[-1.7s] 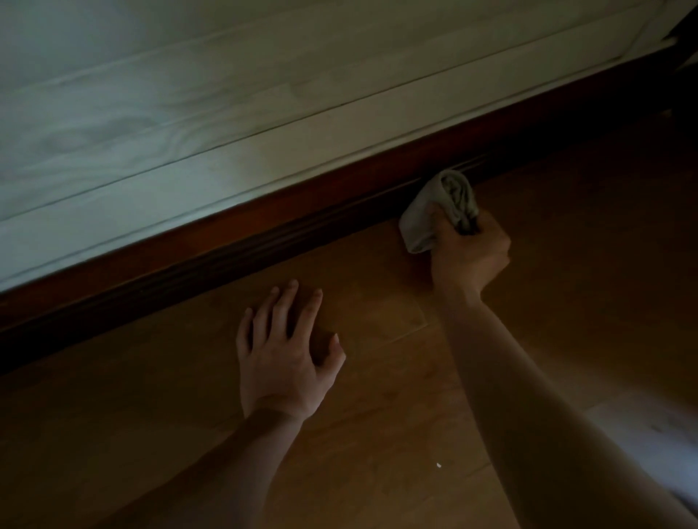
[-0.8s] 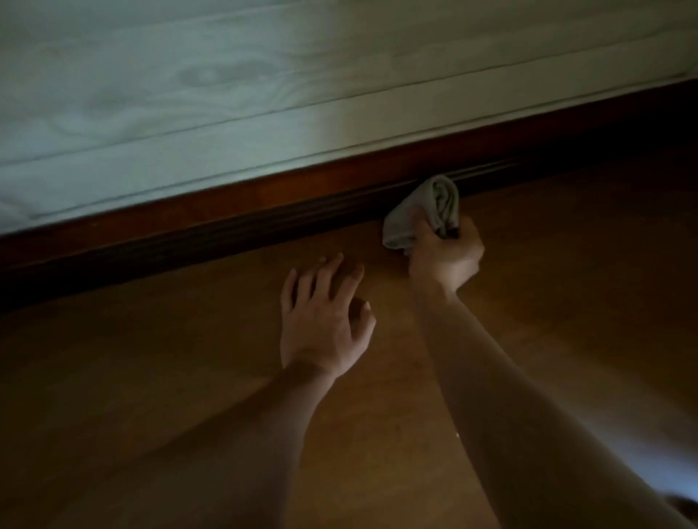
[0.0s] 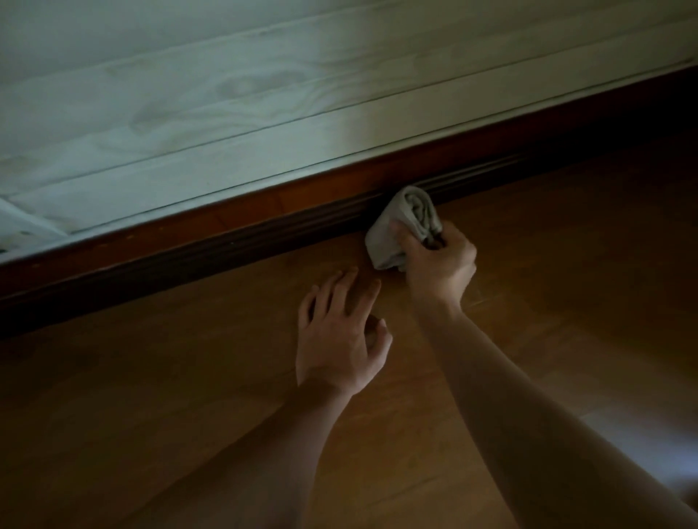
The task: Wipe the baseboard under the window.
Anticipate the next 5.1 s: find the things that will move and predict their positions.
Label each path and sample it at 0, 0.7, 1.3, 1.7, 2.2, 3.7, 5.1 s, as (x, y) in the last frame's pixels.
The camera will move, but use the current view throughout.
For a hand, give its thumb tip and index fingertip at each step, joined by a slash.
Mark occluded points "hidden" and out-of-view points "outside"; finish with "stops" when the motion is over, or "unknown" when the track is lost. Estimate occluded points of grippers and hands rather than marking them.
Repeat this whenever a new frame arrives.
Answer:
folded grey cleaning cloth: (399, 226) (460, 193) (487, 190) (491, 187) (536, 176) (589, 163) (565, 167)
left hand: (379, 321)/(371, 286) (460, 303)/(444, 267) (465, 304)/(448, 264) (496, 294)/(465, 242) (482, 291)/(456, 253) (482, 295)/(456, 257) (490, 282)/(465, 254)
right hand: (402, 222)/(414, 234) (468, 190)/(477, 176) (492, 186)/(501, 174) (495, 187)/(504, 178) (541, 174)/(555, 164) (588, 157)/(605, 162) (566, 161)/(578, 164)

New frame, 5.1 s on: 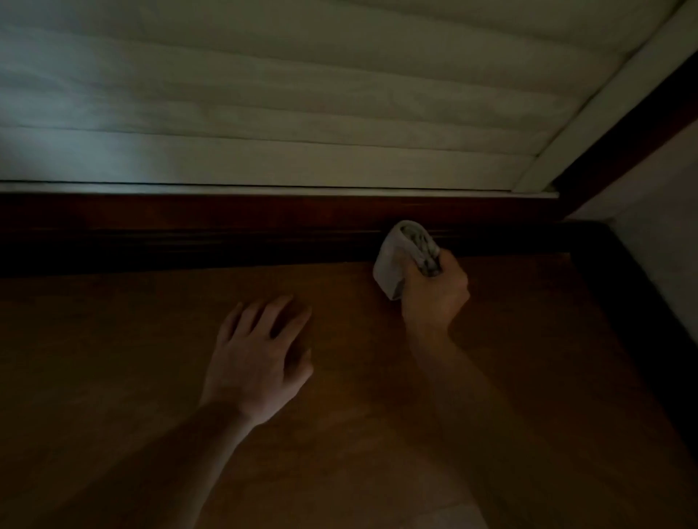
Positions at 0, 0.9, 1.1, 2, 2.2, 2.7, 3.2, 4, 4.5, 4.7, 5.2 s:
folded grey cleaning cloth: (402, 255) (460, 249) (475, 252) (470, 255) (479, 259) (464, 257) (493, 240) (533, 245) (511, 253) (516, 252) (497, 253)
left hand: (307, 352)/(302, 318) (377, 367)/(377, 332) (378, 367)/(377, 332) (382, 367)/(380, 333) (382, 368)/(380, 333) (414, 362)/(400, 306) (405, 356)/(396, 311) (406, 351)/(399, 308) (406, 353)/(401, 309) (407, 351)/(399, 307) (463, 332)/(456, 297)
right hand: (403, 250)/(415, 255) (459, 244)/(472, 255) (477, 246)/(487, 255) (470, 252)/(482, 260) (478, 255)/(492, 262) (459, 254)/(471, 254) (494, 237)/(504, 239) (538, 244)/(547, 245) (512, 254)/(523, 260) (519, 250)/(531, 257) (503, 252)/(509, 258)

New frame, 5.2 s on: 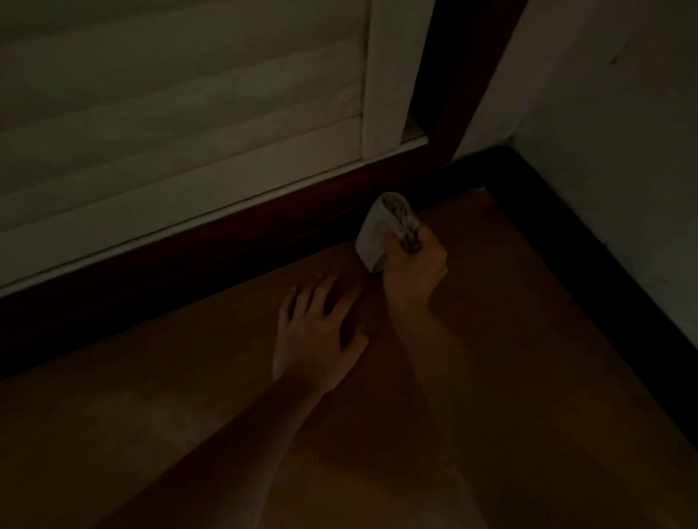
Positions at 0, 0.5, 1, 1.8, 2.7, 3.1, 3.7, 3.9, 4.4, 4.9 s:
folded grey cleaning cloth: (383, 227) (488, 186) (374, 235) (446, 202) (535, 249) (527, 293) (505, 190) (546, 244) (578, 283) (553, 250)
left hand: (362, 327)/(355, 287) (366, 325)/(356, 284) (375, 326)/(366, 279) (363, 337)/(362, 285) (394, 330)/(424, 300) (393, 330)/(423, 305) (388, 325)/(415, 301) (389, 321)/(423, 298) stops
right hand: (386, 226)/(400, 226) (498, 179)/(511, 187) (378, 243)/(385, 238) (449, 200)/(461, 203) (541, 243)/(551, 243) (534, 291)/(544, 298) (513, 196)/(520, 202) (554, 257)/(564, 264) (587, 292)/(595, 302) (562, 263)/(571, 270)

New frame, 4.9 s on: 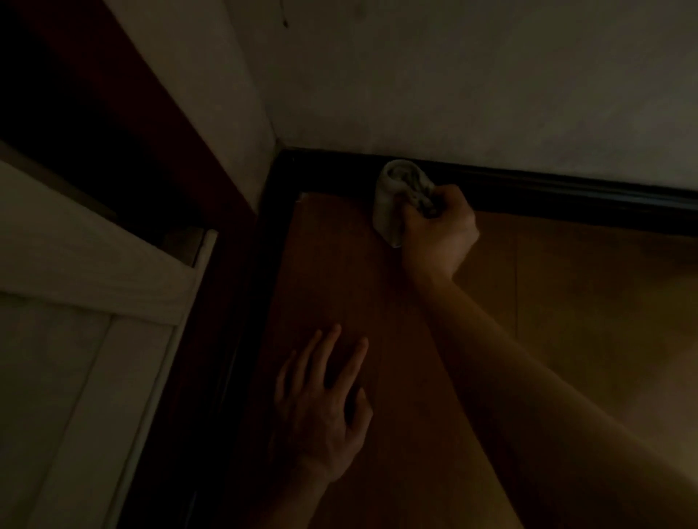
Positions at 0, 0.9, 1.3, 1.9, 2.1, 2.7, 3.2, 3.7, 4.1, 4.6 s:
folded grey cleaning cloth: (398, 197) (425, 200) (501, 211) (485, 206) (510, 210) (539, 213) (566, 214) (568, 215) (579, 218) (548, 217)
left hand: (361, 391)/(362, 340) (362, 391)/(359, 338) (424, 365)/(412, 320) stops
right hand: (414, 201)/(424, 199) (431, 190)/(447, 195) (508, 203)/(531, 219) (487, 202)/(510, 215) (515, 203)/(534, 219) (545, 210)/(566, 226) (573, 209)/(597, 222) (575, 212)/(596, 223) (582, 220)/(609, 233) (556, 215)/(574, 222)

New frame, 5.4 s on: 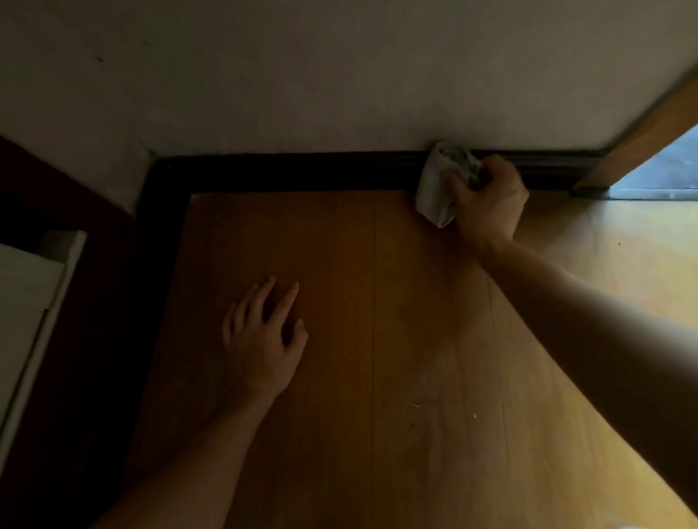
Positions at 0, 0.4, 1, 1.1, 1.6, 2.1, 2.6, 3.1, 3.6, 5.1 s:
folded grey cleaning cloth: (443, 181) (415, 178) (443, 180) (472, 182) (499, 178) (481, 186) (429, 187) (394, 187) (461, 184) (588, 188)
left hand: (303, 321)/(290, 288) (396, 305)/(386, 271) (395, 302)/(385, 269) (396, 304)/(385, 271) (397, 302)/(386, 271) (398, 302)/(386, 271) (395, 303)/(386, 271) (398, 304)/(388, 271) (399, 302)/(389, 270) (469, 293)/(458, 263)
right hand: (447, 173)/(465, 182) (418, 170)/(435, 171) (449, 174)/(469, 184) (478, 173)/(499, 185) (506, 168)/(525, 181) (488, 180)/(506, 187) (436, 185)/(456, 193) (399, 184)/(417, 193) (466, 181)/(483, 183) (596, 181)/(617, 191)

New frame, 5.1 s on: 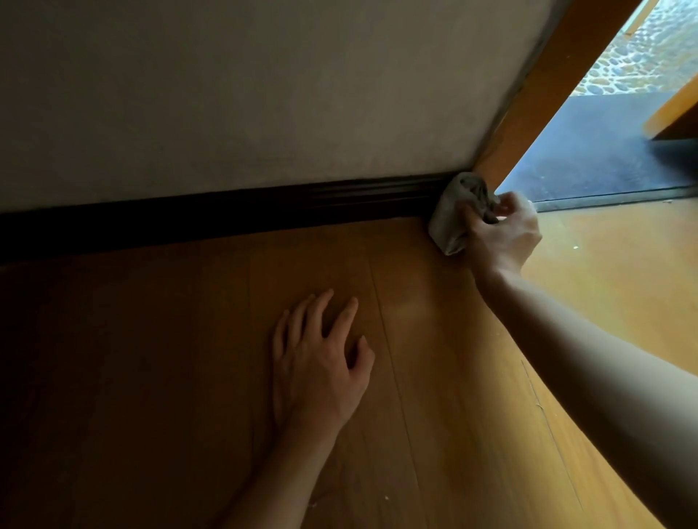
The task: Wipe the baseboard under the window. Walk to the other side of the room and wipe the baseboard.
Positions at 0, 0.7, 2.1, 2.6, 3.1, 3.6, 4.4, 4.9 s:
folded grey cleaning cloth: (457, 210) (412, 214) (375, 212) (464, 206) (373, 219) (368, 136) hidden hidden
left hand: (360, 340)/(348, 306) (315, 362)/(308, 319) (321, 364)/(308, 319) (321, 363)/(307, 319) (324, 368)/(315, 316) (249, 252)/(227, 198) unknown
right hand: (462, 203)/(483, 210) (416, 208)/(438, 219) (381, 205)/(401, 210) (472, 196)/(486, 198) (378, 210)/(392, 209) (383, 105)/(385, 108) unknown

